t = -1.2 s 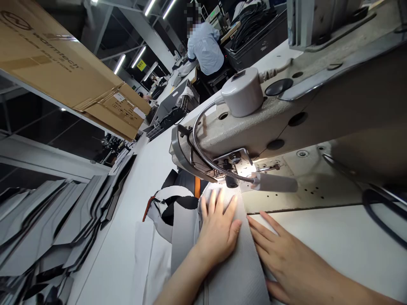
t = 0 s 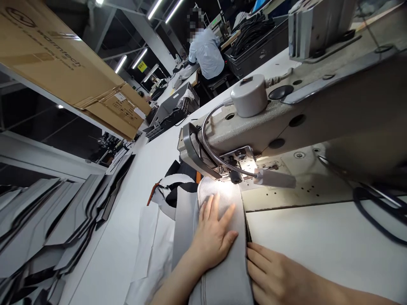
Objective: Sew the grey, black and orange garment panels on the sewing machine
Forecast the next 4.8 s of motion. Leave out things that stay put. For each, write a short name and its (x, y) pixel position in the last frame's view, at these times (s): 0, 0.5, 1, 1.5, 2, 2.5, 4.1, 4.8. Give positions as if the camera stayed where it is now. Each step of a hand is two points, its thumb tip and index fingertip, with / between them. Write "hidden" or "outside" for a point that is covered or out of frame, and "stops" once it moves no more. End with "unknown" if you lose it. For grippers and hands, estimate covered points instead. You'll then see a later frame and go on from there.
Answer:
grey, black and orange garment panels: (202, 241) (199, 230) (197, 219) (201, 233) (199, 218) (202, 231) (194, 237) (190, 233)
left hand: (233, 231)/(233, 206) (231, 208)/(236, 195) (226, 195)/(230, 191) (232, 223)/(237, 204) (225, 200)/(232, 189) (227, 234)/(234, 205) (221, 232)/(222, 195) (207, 218)/(219, 206)
right hand: (255, 274)/(253, 285) (255, 254)/(238, 251) (246, 232)/(235, 226) (253, 248)/(251, 251) (251, 222)/(239, 222) (253, 232)/(236, 223) (252, 242)/(237, 246) (238, 238)/(214, 238)

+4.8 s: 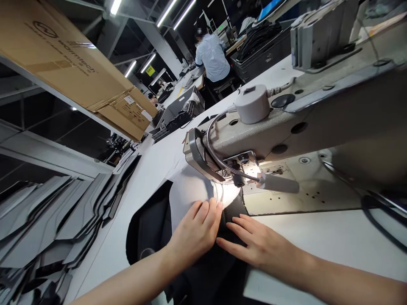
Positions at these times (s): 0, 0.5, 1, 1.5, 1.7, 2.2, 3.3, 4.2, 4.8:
grey, black and orange garment panels: (194, 233) (197, 230) (199, 232) (199, 226) (200, 226) (191, 230) (189, 223) stops
left hand: (210, 219)/(223, 208) (214, 220)/(225, 210) (226, 222)/(237, 197) (234, 204)/(240, 190) (236, 204)/(240, 190) (209, 202)/(214, 199) (235, 203)/(238, 202) (226, 194)/(231, 192) unknown
right hand: (241, 241)/(217, 240) (258, 242)/(237, 235) (265, 239)/(243, 235) (259, 218)/(237, 210) (254, 215)/(238, 214) (242, 241)/(231, 228) (240, 219)/(226, 212) (247, 196)/(242, 200) (252, 209)/(241, 203)

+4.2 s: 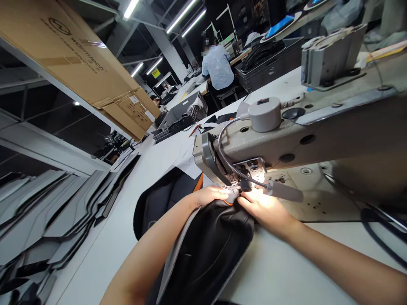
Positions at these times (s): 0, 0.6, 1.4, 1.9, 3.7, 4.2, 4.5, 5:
right hand: (249, 203)/(244, 206) (253, 216)/(243, 210) (259, 222)/(239, 203) (255, 217)/(241, 202) (241, 233)/(235, 235) (237, 249)/(227, 249) (236, 245)/(226, 236) (242, 243)/(230, 235)

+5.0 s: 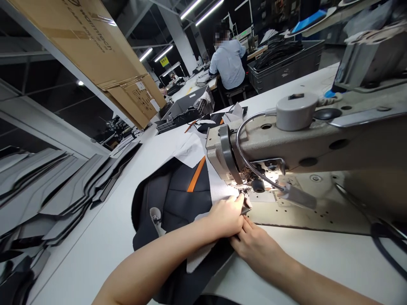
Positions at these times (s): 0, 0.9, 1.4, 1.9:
grey, black and orange garment panels: (189, 219) (190, 219) (190, 224) (193, 231)
left hand: (238, 216)/(244, 199) (238, 216)/(250, 207) (233, 219)/(241, 205) (239, 208)/(242, 196)
right hand: (240, 241)/(229, 231) (229, 241)/(224, 238) (246, 261)/(236, 244) (257, 250)/(242, 233)

